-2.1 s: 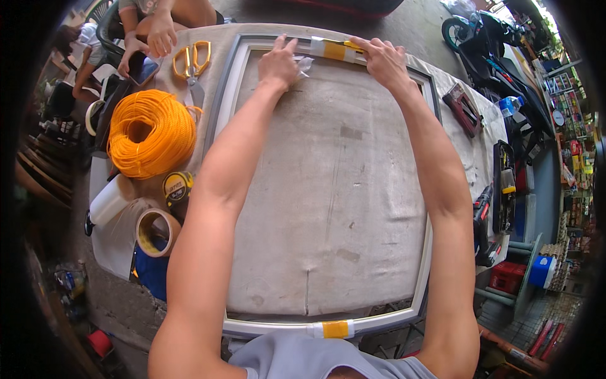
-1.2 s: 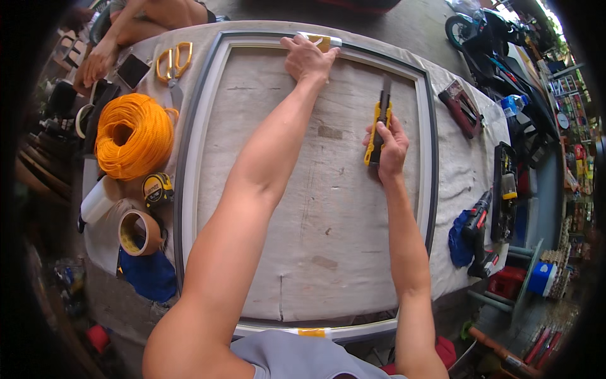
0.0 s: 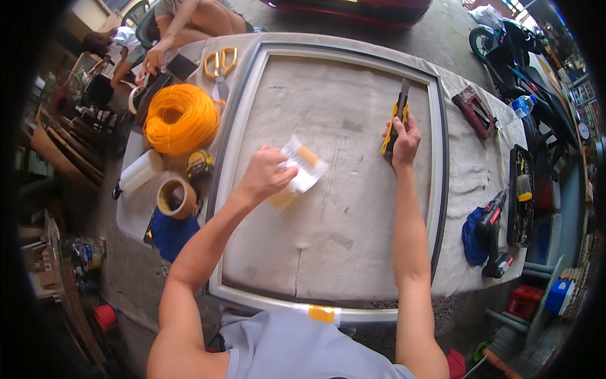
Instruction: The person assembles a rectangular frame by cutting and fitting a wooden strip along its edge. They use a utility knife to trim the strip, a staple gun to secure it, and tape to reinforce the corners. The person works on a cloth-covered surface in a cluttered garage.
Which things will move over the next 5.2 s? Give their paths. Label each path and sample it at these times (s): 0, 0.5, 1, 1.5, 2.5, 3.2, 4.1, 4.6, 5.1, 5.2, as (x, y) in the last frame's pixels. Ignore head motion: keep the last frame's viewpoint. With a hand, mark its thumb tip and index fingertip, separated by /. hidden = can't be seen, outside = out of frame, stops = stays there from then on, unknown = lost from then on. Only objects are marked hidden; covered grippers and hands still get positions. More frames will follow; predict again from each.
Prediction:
gray and white rectangular frame: (333, 171) (333, 171) (324, 198) (339, 190) stops
yellow and black utility knife: (396, 123) (333, 291) (349, 316) (403, 293) (368, 244) (368, 244) (368, 244) (368, 244) (362, 243) (361, 242)
white paper wrap with yellow tape: (303, 163) (240, 313) (264, 317) (277, 317) (342, 286) outside outside outside outside outside
white paper wrap with yellow tape: (321, 314) (321, 314) (321, 314) (326, 315) (333, 307) outside outside outside outside outside
left hand: (289, 169)/(277, 171) (239, 294)/(243, 284) (271, 315)/(264, 307) (303, 306)/(338, 312) (329, 268)/(343, 266) (343, 323)/(360, 322) (344, 272)/(355, 272) (346, 217)/(359, 208) (340, 216)/(354, 205) (340, 215)/(354, 204)
right hand: (395, 119)/(398, 108) (348, 295)/(334, 278) (365, 320)/(352, 308) (407, 298)/(407, 277) (345, 304)/(342, 269) outside outside outside outside outside

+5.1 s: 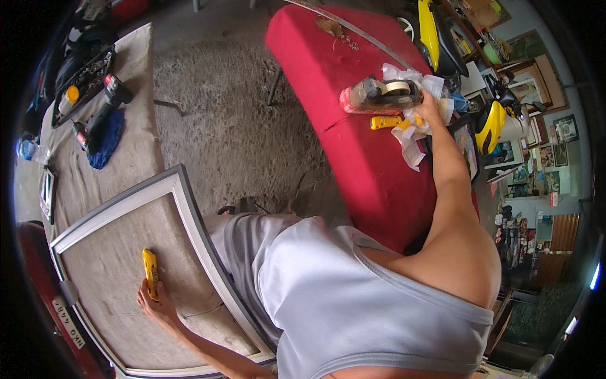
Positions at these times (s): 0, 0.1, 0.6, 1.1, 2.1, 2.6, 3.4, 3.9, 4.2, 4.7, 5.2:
gray and white rectangular frame: (142, 289) (142, 289) (142, 289) (142, 289) (140, 295) (134, 290) (142, 282) (145, 292) (136, 289) (146, 315) (162, 330)
yellow and black utility knife: (151, 274) (150, 275) (149, 271) (292, 162) hidden hidden hidden hidden hidden hidden hidden
dark red staple gun: (48, 197) (48, 197) (48, 197) (48, 197) (48, 197) (48, 197) (48, 197) (53, 191) (38, 175) (194, 355) (249, 364)
white paper wrap with yellow tape: (415, 118) (413, 117) (416, 118) (432, 120) hidden hidden hidden hidden hidden hidden hidden
white paper wrap with yellow tape: (415, 118) (413, 117) (416, 118) (432, 120) hidden hidden hidden hidden hidden hidden hidden
left hand: (156, 285)/(143, 279) (156, 286)/(143, 280) (156, 277)/(140, 272) (245, 205)/(238, 181) (232, 363)/(224, 373) (228, 366)/(227, 371) (227, 366)/(230, 368) (230, 358)/(231, 363) (223, 355)/(223, 358) (263, 347)/(257, 348) (263, 346)/(257, 347)
right hand: (413, 105)/(416, 95) (411, 110)/(415, 101) (422, 78)/(424, 75) (310, 168)/(297, 152) (161, 164)/(160, 149) (142, 171)/(148, 160) (64, 179)/(55, 182) (60, 181)/(51, 180) (40, 178)/(42, 171) (184, 329)/(181, 324) (241, 346)/(237, 344)

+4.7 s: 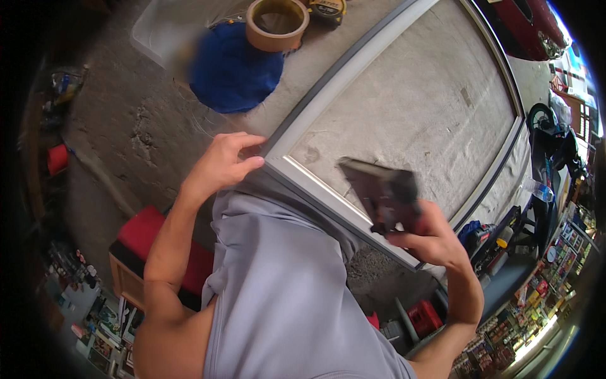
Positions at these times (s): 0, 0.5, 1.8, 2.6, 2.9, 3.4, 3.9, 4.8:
gray and white rectangular frame: (421, 123) (388, 113) (418, 129) (415, 147) (415, 148) (407, 151) (402, 160) (406, 158)
dark red staple gun: (383, 196) (287, 181) (411, 157) (406, 161) stops
left hand: (263, 159)/(264, 136) (264, 162)/(267, 145) (269, 158)/(270, 127) (242, 126)/(270, 134) (245, 125)/(275, 135) (265, 153)/(260, 134) (260, 145)/(271, 118) (290, 88)/(283, 88)
right hand: (395, 242)/(393, 209) (318, 224)/(314, 191) (386, 177)/(416, 156) (326, 226)/(334, 196) (328, 227)/(334, 197) (317, 209)/(325, 184) (312, 207)/(323, 185) (306, 202)/(320, 184)

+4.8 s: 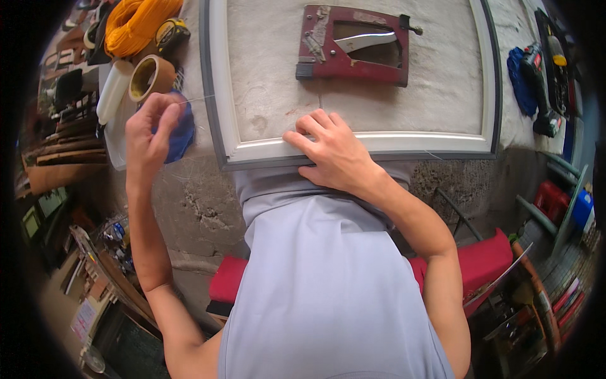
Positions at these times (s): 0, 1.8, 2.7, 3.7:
gray and white rectangular frame: (355, 43) (360, 31) (355, 16) (355, 16)
left hand: (175, 107)/(176, 111) (208, 79)/(204, 70) (342, 163)/(359, 135) (264, 101)/(250, 69)
right hand: (304, 167)/(294, 141) (454, 233)/(455, 232) (446, 155)/(449, 154) (510, 180)/(514, 180)

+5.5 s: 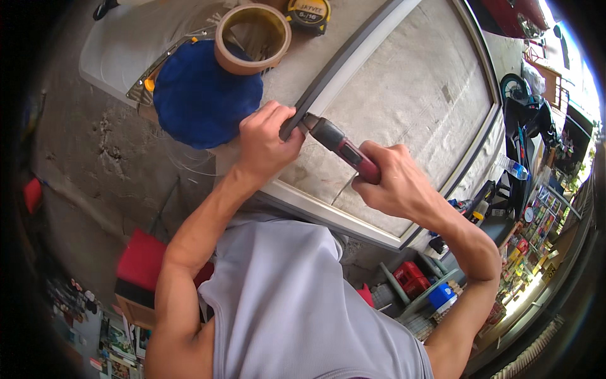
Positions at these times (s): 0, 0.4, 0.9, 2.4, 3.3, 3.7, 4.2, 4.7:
gray and white rectangular frame: (402, 128) (403, 121) (407, 115) (409, 109) (414, 100) (418, 92) (418, 97) (431, 117)
dark red staple gun: (343, 148) (399, 95) (392, 78) (458, 12) outside outside (481, 16) (448, 72)
left hand: (295, 127)/(294, 113) (328, 94)/(325, 73) (342, 63)/(341, 53) outside outside outside outside (467, 65)/(449, 46)
right hand: (365, 183)/(365, 167) (413, 137)/(413, 128) (411, 109)/(409, 104) (467, 27)/(464, 24) (477, 6)/(477, 8) (478, 3)/outside (482, 28)/(477, 26) (456, 87)/(443, 76)

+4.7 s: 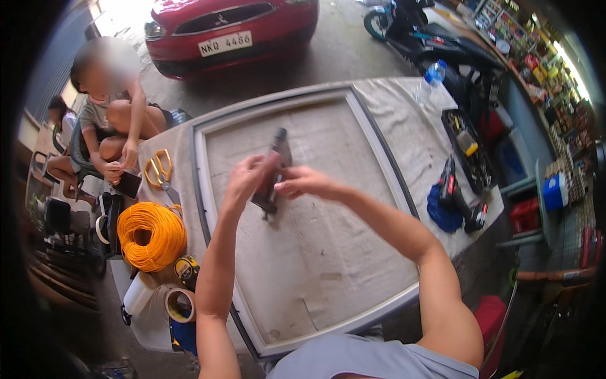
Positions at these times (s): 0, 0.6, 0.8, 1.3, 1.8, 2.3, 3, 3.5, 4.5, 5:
gray and white rectangular frame: (303, 213) (304, 211) (304, 212) (309, 206) (309, 205) (305, 208) (313, 211) (313, 210) (321, 220) (324, 222)
dark red staple gun: (273, 172) (282, 129) (312, 92) (330, 83) (335, 80) (318, 91) (340, 108) (337, 114) (354, 135) (372, 173)
left hand: (265, 156)/(255, 156) (286, 146)/(282, 136) (311, 106)/(308, 97) (325, 92)/(321, 82) (327, 83)/(325, 75) (316, 100)/(314, 94) (339, 117)/(335, 104) (329, 118)/(326, 114) (347, 137)/(341, 131) (366, 183)/(363, 175)
right hand: (279, 182)/(276, 179) (353, 104)/(356, 98) (353, 105)/(354, 96) (353, 105)/(356, 99) (352, 101)/(355, 99) (354, 102)/(357, 97) (362, 126)/(365, 125) (364, 127)/(366, 127) (376, 153)/(377, 149) (390, 185)/(391, 183)

